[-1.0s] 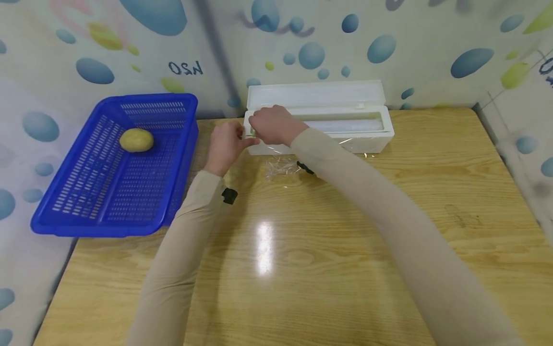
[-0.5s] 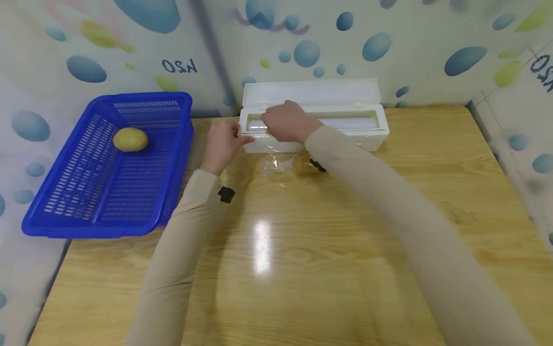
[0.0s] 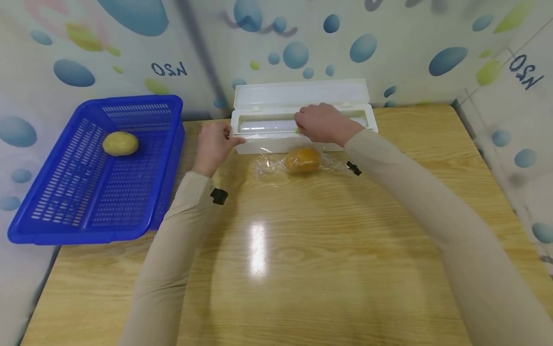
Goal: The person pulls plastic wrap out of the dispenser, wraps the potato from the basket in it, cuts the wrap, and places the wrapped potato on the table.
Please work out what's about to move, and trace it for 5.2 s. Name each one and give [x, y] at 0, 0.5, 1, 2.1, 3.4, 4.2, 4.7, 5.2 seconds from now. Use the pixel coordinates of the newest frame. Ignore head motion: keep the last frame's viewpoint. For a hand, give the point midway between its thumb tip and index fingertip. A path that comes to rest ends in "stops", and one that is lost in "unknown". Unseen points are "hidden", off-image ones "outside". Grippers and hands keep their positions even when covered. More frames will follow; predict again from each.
green slide cutter: [297, 130] [300, 130] [308, 129] [330, 127] [345, 127] [377, 125] stops
left hand: [232, 141] [232, 140] [239, 139] [244, 136] stops
right hand: [296, 129] [300, 130] [308, 130] [331, 127] [346, 128] [379, 128] [370, 128] [359, 131]

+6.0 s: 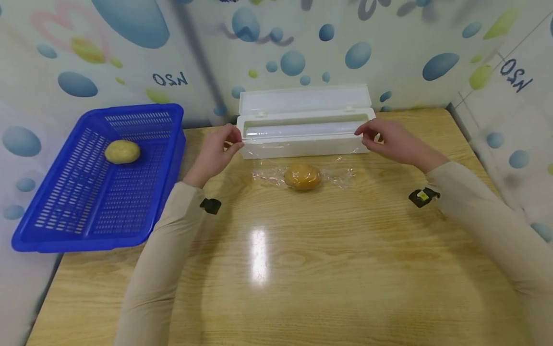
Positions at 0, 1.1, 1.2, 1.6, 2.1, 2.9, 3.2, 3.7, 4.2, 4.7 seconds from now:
clear plastic wrap sheet: [303, 161] [303, 172] [303, 173] [304, 176] stops
left hand: [237, 142] [241, 158] [244, 161] [255, 177] [257, 189] [268, 189] [266, 188] [286, 171] [290, 175] [290, 185]
right hand: [356, 139] [353, 162] [353, 164] [351, 175] [345, 185] [339, 183] [339, 182] [307, 172] [306, 176] [307, 179]

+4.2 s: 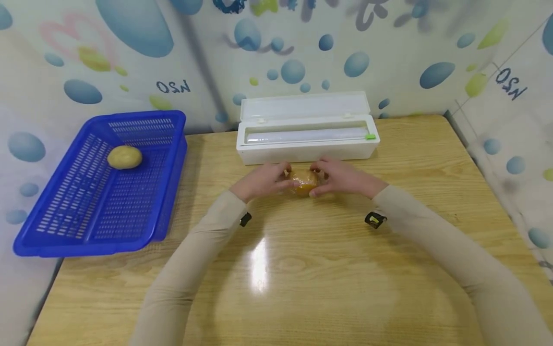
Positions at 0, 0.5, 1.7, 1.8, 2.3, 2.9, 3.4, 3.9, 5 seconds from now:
left hand: [290, 181] [291, 191] [284, 187] [282, 188] [280, 187] [278, 187] [280, 182] [288, 189] [291, 189]
right hand: [306, 181] [307, 184] [307, 183] [309, 184] [312, 194] [311, 195] [315, 197] [315, 204] [297, 204]

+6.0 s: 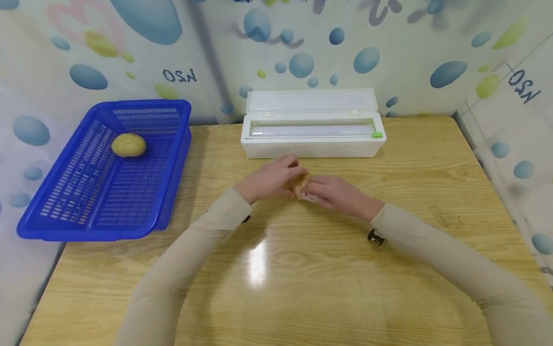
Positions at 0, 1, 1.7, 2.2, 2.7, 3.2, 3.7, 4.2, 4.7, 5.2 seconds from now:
clear plastic wrap sheet: [302, 190] [302, 187] [305, 177] [303, 180] [302, 183] [302, 183] [302, 183] [305, 183] [304, 182] [300, 180]
left hand: [297, 187] [300, 187] [298, 182] [294, 171] [295, 172] [297, 171] [301, 168] [300, 171] [292, 175] [289, 184]
right hand: [302, 196] [301, 188] [302, 173] [302, 180] [302, 178] [299, 178] [303, 179] [308, 203] [302, 191] [302, 186]

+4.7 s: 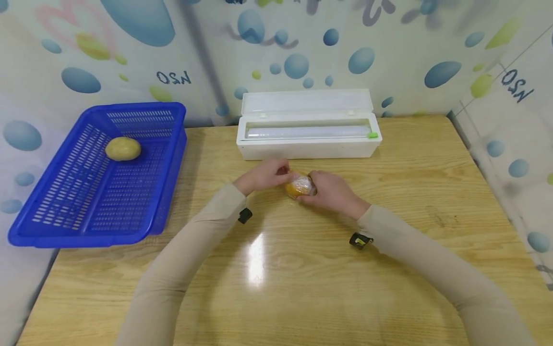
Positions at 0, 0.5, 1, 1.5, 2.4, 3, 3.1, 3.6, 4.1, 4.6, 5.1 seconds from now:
left hand: [288, 177] [286, 186] [284, 188] [285, 189] [284, 188] [284, 187] [285, 187] [284, 188] [289, 190] [293, 180] [290, 182]
right hand: [299, 192] [299, 187] [303, 186] [312, 196] [308, 189] [306, 190] [307, 190] [307, 193] [306, 189] [295, 180] [299, 187]

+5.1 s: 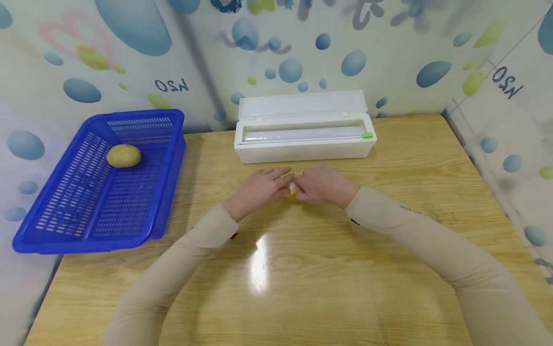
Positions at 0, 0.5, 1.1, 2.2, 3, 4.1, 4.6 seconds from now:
clear plastic wrap sheet: [292, 187] [293, 186] [291, 185] [295, 194] [298, 191] [301, 190] [303, 193]
left hand: [287, 184] [285, 180] [278, 189] [284, 209] [292, 216] [298, 205] [295, 202]
right hand: [297, 189] [296, 190] [288, 189] [289, 188] [291, 188] [290, 180] [289, 178]

